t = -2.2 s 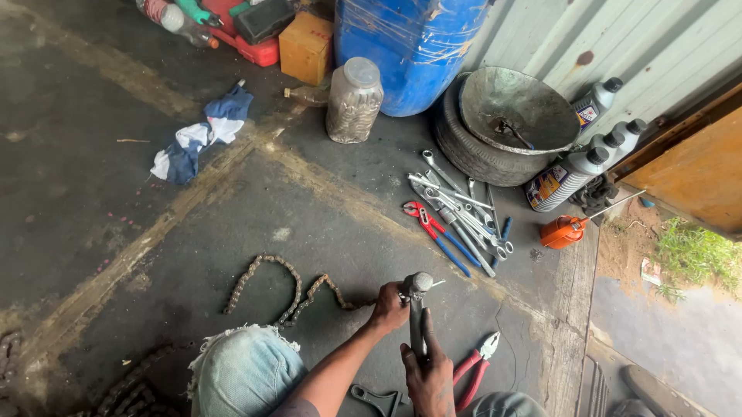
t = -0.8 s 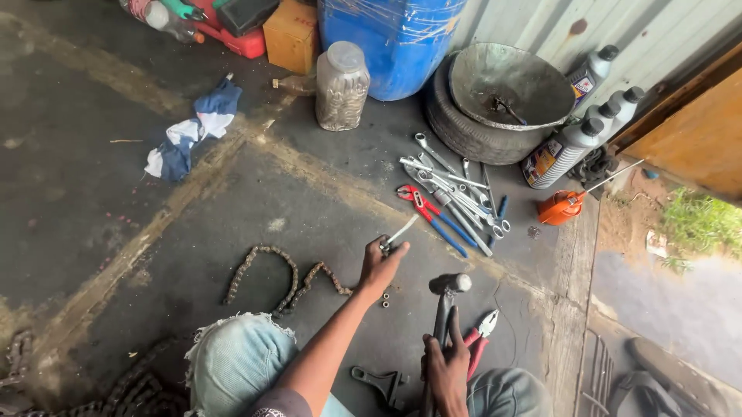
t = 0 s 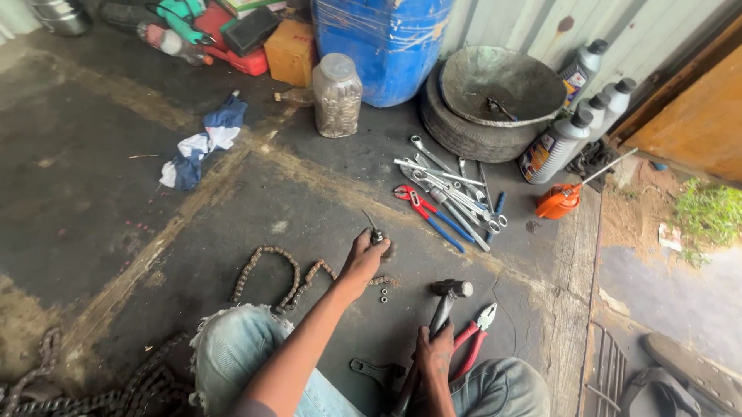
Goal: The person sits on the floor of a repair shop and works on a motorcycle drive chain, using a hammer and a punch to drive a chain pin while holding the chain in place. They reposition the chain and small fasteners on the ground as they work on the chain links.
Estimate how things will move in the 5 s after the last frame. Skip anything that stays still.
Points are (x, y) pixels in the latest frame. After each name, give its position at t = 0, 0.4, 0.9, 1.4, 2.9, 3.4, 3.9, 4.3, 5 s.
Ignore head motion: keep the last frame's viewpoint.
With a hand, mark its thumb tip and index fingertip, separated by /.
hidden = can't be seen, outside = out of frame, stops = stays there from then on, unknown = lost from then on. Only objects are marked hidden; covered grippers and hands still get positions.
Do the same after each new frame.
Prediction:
steel hammer: (436, 327) (436, 329) (441, 341) (442, 335) (437, 329) (439, 336) (399, 312) (395, 316) (406, 295)
T-handle chain breaker tool: (377, 235) (346, 256) (348, 253) (346, 265) stops
short rusty drive chain: (294, 287) (294, 287) (294, 287) (295, 280) (309, 270) (296, 281) (292, 274) (295, 276) (296, 291)
left hand: (386, 241)/(387, 242) (363, 273)/(348, 259) (356, 272)/(358, 264) (369, 282)/(368, 283) (363, 289)/(365, 275) (372, 282)/(373, 276) (371, 280)/(372, 281) (372, 279)/(372, 280) (374, 292)/(376, 287)
right hand: (425, 327)/(443, 320) (427, 325)/(446, 323) (445, 318)/(442, 327) (443, 315)/(440, 320) (442, 318)/(430, 324) (434, 317)/(431, 321) (385, 316)/(408, 292) (383, 321)/(402, 291) (403, 317)/(407, 281)

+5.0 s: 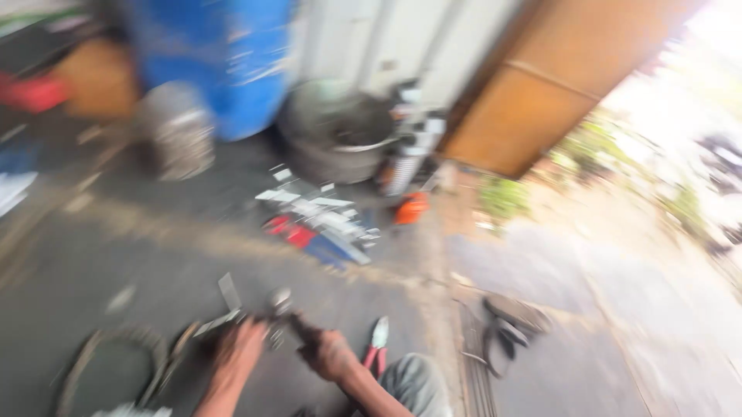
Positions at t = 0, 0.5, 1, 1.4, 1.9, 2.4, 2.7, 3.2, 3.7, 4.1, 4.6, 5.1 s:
steel hammer: (301, 328) (308, 307) (376, 273) (339, 305) (326, 326) (328, 330) (327, 329) (312, 337) (305, 344) (307, 349) (297, 352) (296, 352)
short rusty drive chain: (160, 361) (158, 361) (155, 361) (152, 359) (153, 353) (155, 350) (155, 349) (158, 340) stops
right hand: (301, 351)/(300, 313) (315, 333)/(322, 315) (369, 287)/(365, 266) (337, 315)/(332, 284) (322, 336)/(314, 307) (322, 340)/(311, 311) (322, 338)/(312, 309) (298, 350)/(304, 316) (296, 352)/(306, 336) (294, 356)/(312, 322) (288, 362)/(299, 323) (287, 361)/(299, 326)

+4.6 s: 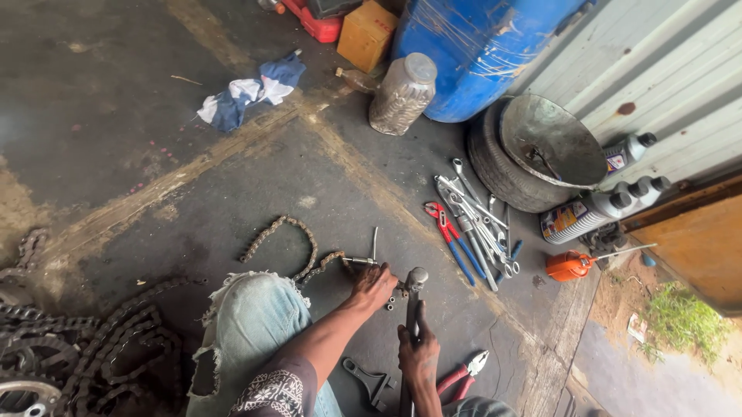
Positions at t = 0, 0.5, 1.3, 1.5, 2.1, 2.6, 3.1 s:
steel hammer: (412, 324) (410, 324) (411, 325) (415, 327) (418, 327) (436, 327) (428, 329)
right hand: (401, 327)/(423, 301) (401, 326)/(421, 304) (403, 328)/(425, 301) (405, 329)/(427, 303) (408, 331)/(430, 304) (422, 329)/(442, 306) (419, 333)/(442, 307)

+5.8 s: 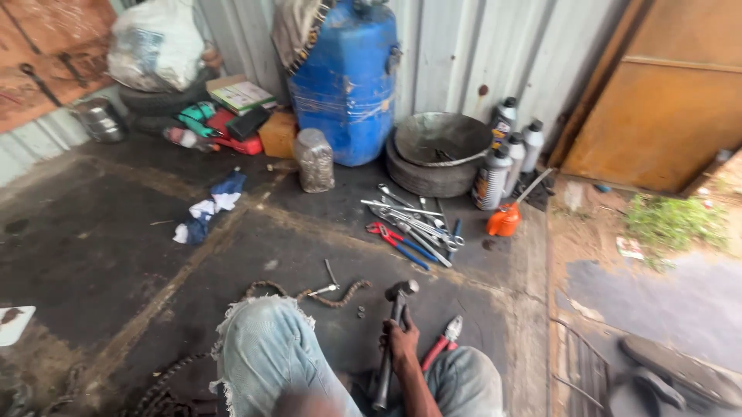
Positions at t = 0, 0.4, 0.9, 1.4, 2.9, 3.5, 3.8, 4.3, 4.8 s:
steel hammer: (393, 330) (400, 332) (398, 332) (397, 330) (380, 314) (378, 314) (379, 314) (379, 313) (385, 319)
short rusty drive chain: (304, 295) (285, 307) (288, 312) (292, 305) (292, 306) (291, 306) (293, 305) (293, 306) (295, 314)
right hand: (389, 321)/(405, 306) (398, 322)/(395, 319) (397, 319)/(393, 318) (399, 319)/(395, 317) (373, 328)/(385, 294) (371, 328)/(384, 294) (373, 328)/(385, 294) (374, 327)/(386, 294) (381, 331)/(391, 294)

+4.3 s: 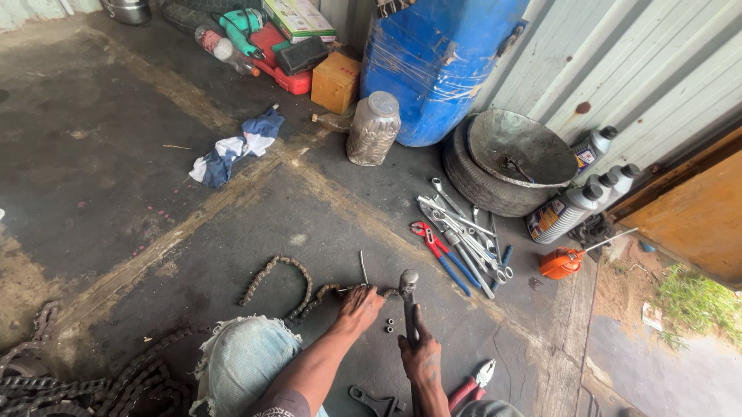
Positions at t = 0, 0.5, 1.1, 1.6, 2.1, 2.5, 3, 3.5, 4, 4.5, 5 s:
steel hammer: (410, 326) (418, 334) (427, 337) (421, 337) (416, 336) (415, 334) (413, 334) (416, 334) (414, 334) (425, 329) (421, 348)
right hand: (402, 340)/(422, 306) (410, 346)/(431, 309) (415, 347)/(442, 316) (409, 344)/(434, 314) (403, 344)/(428, 312) (403, 342)/(428, 312) (403, 344)/(425, 312) (405, 344)/(426, 313) (404, 344)/(425, 312) (414, 339)/(436, 307) (410, 353)/(434, 318)

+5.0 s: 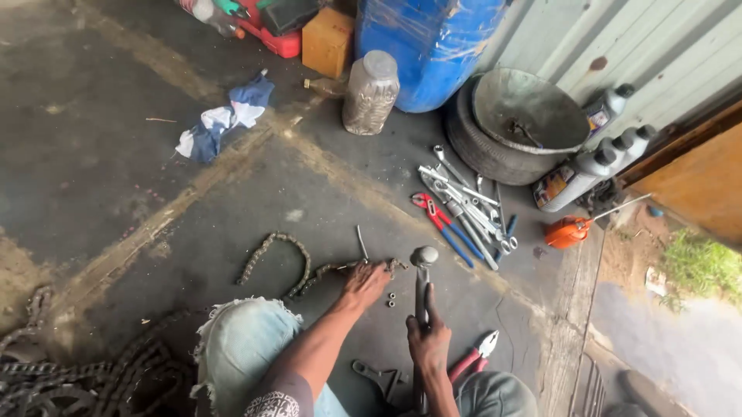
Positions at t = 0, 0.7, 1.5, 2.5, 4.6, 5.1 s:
steel hammer: (421, 310) (410, 296) (411, 298) (444, 303) (418, 269) (418, 269)
short rusty drive chain: (307, 268) (306, 259) (307, 260) (305, 261) (314, 254) (314, 254)
left hand: (379, 274)/(383, 274) (379, 271)/(379, 274) (378, 271)/(378, 272) (372, 269)/(373, 271) (383, 401)/(379, 378) unknown
right hand: (410, 315)/(434, 281) (402, 307)/(421, 272) (403, 309)/(419, 273) (433, 310)/(460, 282) (449, 296)/(451, 288) (435, 286)/(437, 278)

